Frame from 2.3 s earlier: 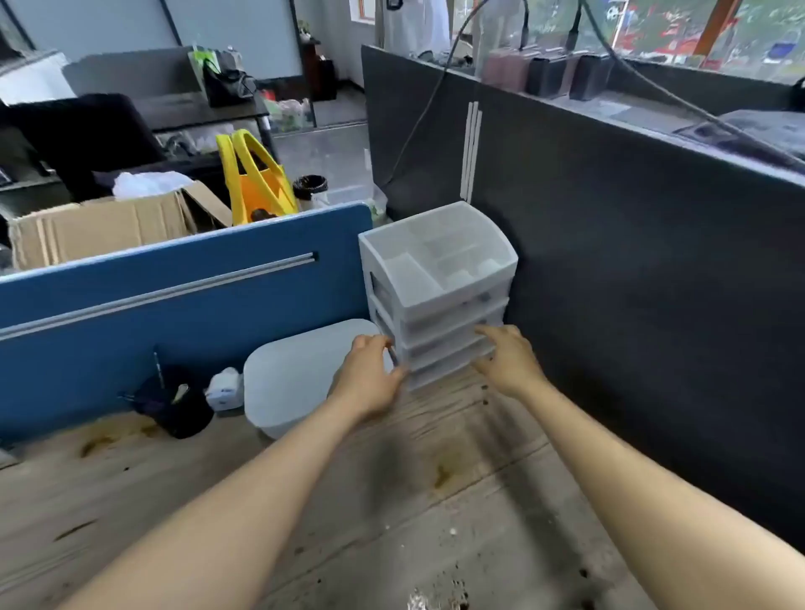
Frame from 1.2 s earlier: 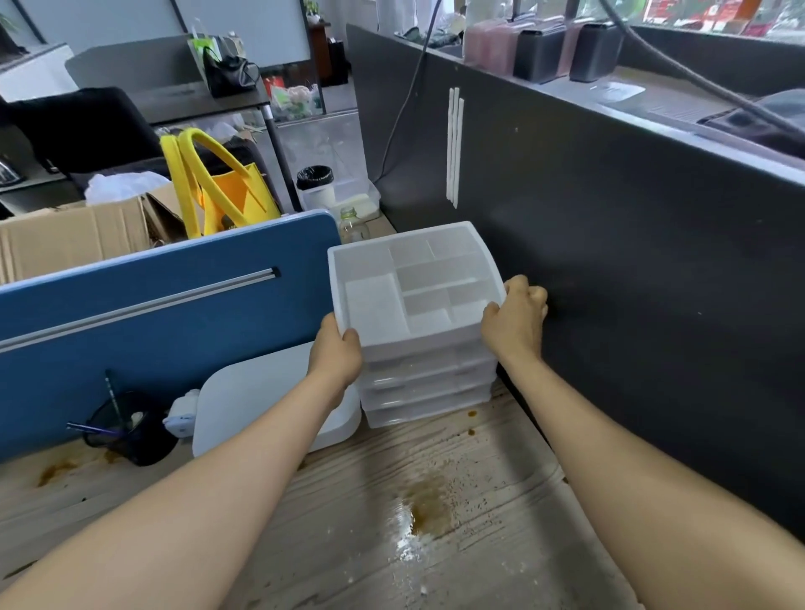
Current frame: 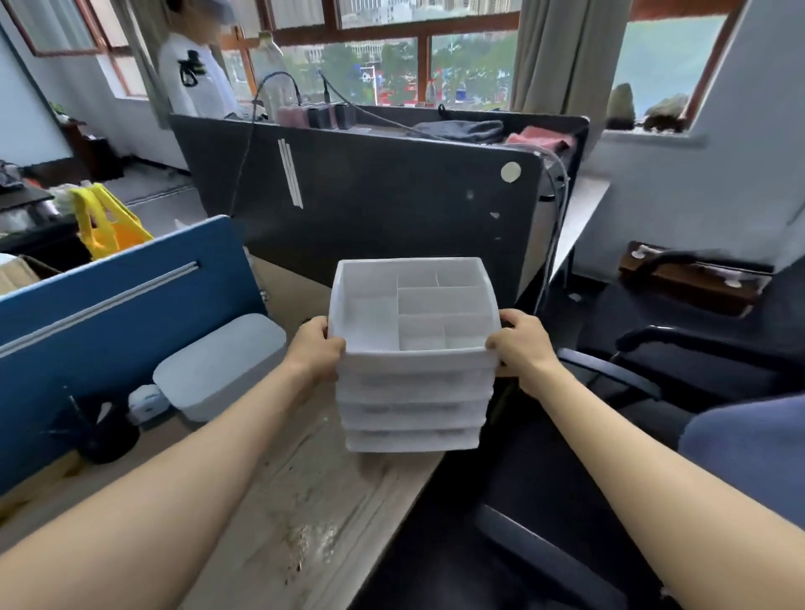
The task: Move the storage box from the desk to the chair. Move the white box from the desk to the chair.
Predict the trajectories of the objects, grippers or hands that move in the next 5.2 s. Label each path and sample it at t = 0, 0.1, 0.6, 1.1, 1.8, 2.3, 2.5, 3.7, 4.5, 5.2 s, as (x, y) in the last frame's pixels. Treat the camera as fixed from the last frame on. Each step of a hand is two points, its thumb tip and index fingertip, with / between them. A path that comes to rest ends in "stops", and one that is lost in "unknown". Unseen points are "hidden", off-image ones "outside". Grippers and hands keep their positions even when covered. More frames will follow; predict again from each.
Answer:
translucent white drawer storage box: (413, 355) (447, 365) (598, 375) (638, 377) (650, 404) (648, 403) (643, 409) stops
left hand: (339, 340)/(345, 334) (372, 346)/(378, 337) (528, 351)/(532, 342) (583, 366)/(592, 354) (605, 398)/(609, 387) (598, 387)/(603, 378) (594, 392)/(601, 386) (508, 366)/(503, 358) (208, 393)/(191, 390) (199, 391)/(181, 411)
right hand: (496, 342)/(479, 324) (537, 354)/(519, 338) (703, 387)/(694, 373) (715, 404)/(711, 388) (719, 437)/(718, 426) (714, 442)/(712, 432) (712, 444)/(707, 438) (561, 380)/(564, 365) (289, 364)/(301, 353) (267, 343)/(281, 342)

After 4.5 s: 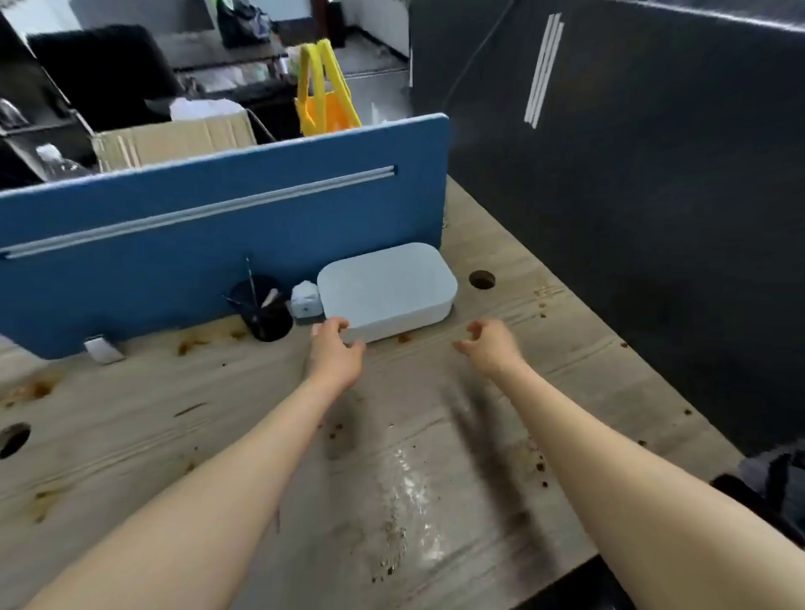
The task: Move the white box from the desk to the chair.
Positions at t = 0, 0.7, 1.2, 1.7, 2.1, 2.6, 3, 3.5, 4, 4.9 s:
flat white rounded box: (386, 292) (380, 303) (414, 295) (537, 359) (735, 502) outside outside (645, 601) (675, 609) hidden
left hand: (360, 335)/(345, 320) (348, 310)/(328, 321) (379, 309)/(354, 314) (485, 385)/(444, 338) (695, 525)/(638, 438) outside/(713, 544) (665, 596)/(650, 551) (626, 578)/(616, 531) (673, 576)/(658, 531) (430, 387)/(420, 359)
right hand: (454, 337)/(469, 325) (428, 286)/(440, 287) (474, 285)/(483, 281) (625, 402)/(647, 398) outside outside outside outside outside (491, 411)/(511, 400)

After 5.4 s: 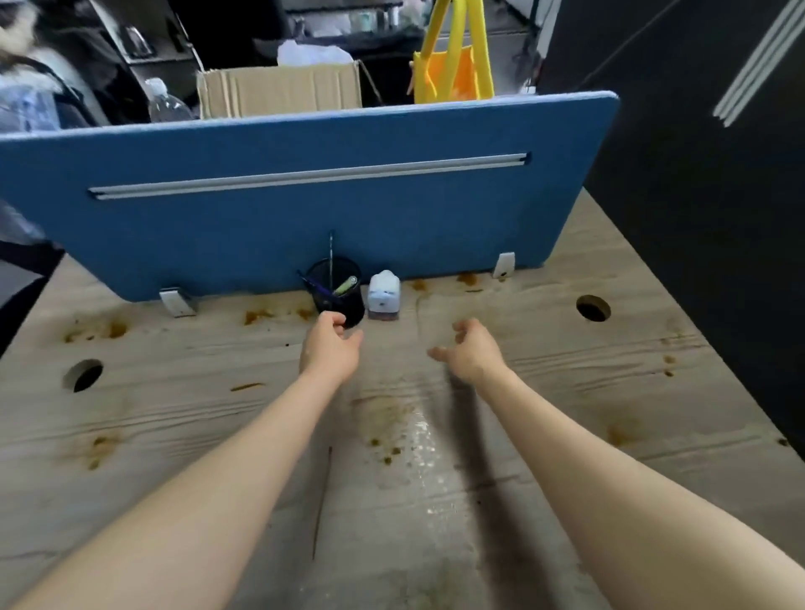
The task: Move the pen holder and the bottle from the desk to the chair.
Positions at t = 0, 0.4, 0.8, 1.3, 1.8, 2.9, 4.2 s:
black mesh pen holder with pens: (336, 291) (336, 291) (337, 292) (399, 294) (658, 489) outside outside
small white bottle: (384, 294) (384, 294) (380, 295) (461, 298) (793, 595) outside outside
left hand: (358, 326)/(342, 314) (335, 295)/(303, 304) (330, 301)/(324, 300) (387, 307)/(384, 294) (620, 483)/(625, 459) outside outside
right hand: (428, 346)/(455, 324) (382, 314)/(404, 270) (376, 312)/(377, 272) (449, 315)/(462, 270) (741, 593)/(803, 528) outside outside

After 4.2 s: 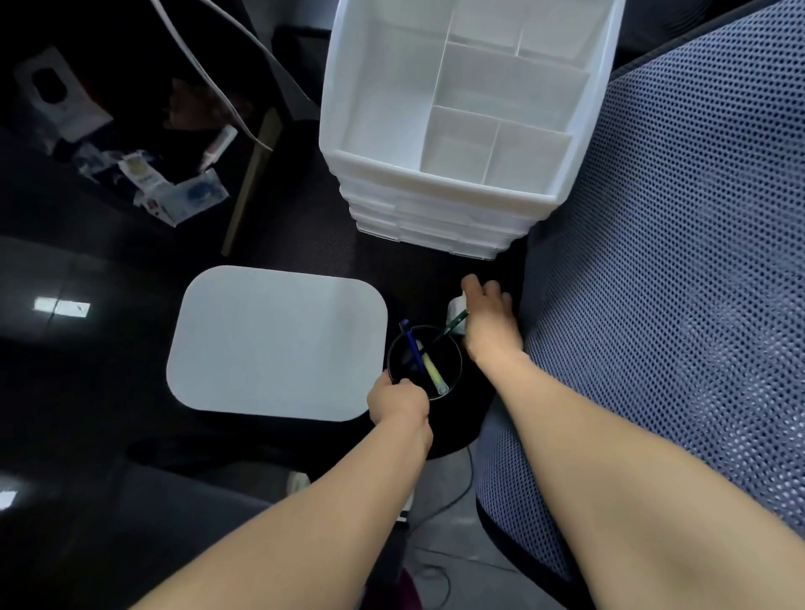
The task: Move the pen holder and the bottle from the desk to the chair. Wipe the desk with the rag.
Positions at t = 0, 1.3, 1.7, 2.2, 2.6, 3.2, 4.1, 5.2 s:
black mesh pen holder with pens: (425, 363) (410, 395) (410, 395) hidden hidden hidden hidden hidden
left hand: (401, 389)/(410, 365) (237, 455)/(215, 469) unknown
right hand: (481, 322)/(469, 290) (364, 364)/(369, 309) outside unknown

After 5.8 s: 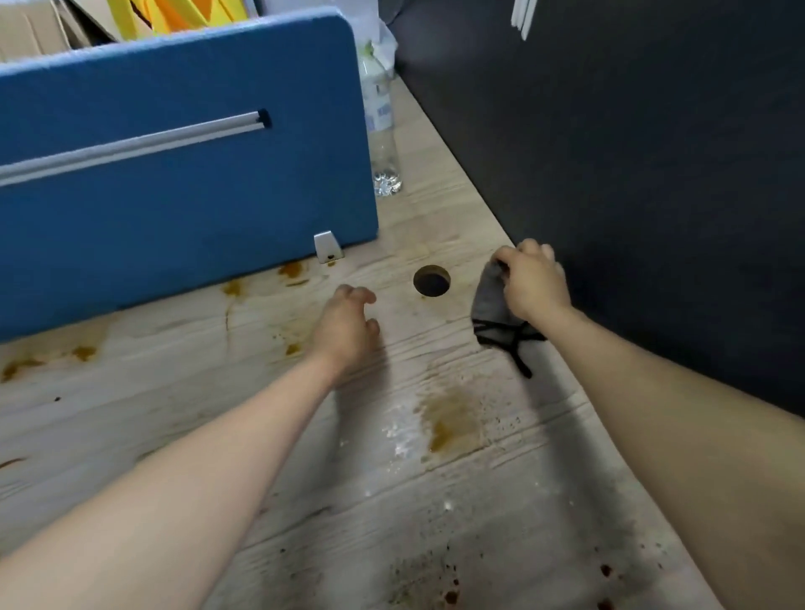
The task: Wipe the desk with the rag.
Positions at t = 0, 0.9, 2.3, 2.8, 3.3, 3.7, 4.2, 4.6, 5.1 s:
gray rag with black trim: (503, 312) (485, 238) (455, 216) (437, 211) (414, 224) (421, 222) (430, 225) (443, 219) (448, 220)
left hand: (370, 316)/(371, 293) (383, 279)/(377, 254) stops
right hand: (513, 270)/(498, 257) (460, 237)/(469, 210) (431, 217)/(436, 192) (418, 219)/(410, 194) (389, 235)/(380, 208) (397, 229)/(395, 204) (403, 230)/(408, 202) (415, 224)/(420, 198) (422, 225)/(427, 197)

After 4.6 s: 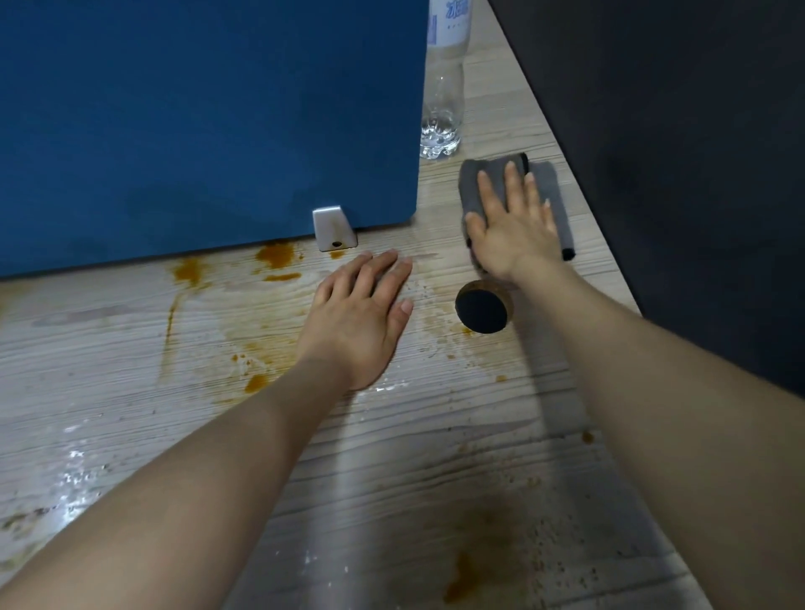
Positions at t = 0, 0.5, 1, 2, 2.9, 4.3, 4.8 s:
gray rag with black trim: (514, 210) (522, 212) (463, 247) (443, 273) (418, 276) (540, 341) (539, 348)
left hand: (407, 292)/(406, 249) (408, 292)/(406, 247) (363, 323)/(355, 285) (354, 340)/(346, 296) (355, 340)/(347, 296) (396, 355)/(387, 307) (397, 356)/(387, 307)
right hand: (471, 211)/(484, 170) (481, 213)/(495, 170) (416, 261)/(425, 211) (402, 289)/(413, 236) (378, 295)/(391, 240) (488, 347)/(509, 291) (483, 351)/(517, 296)

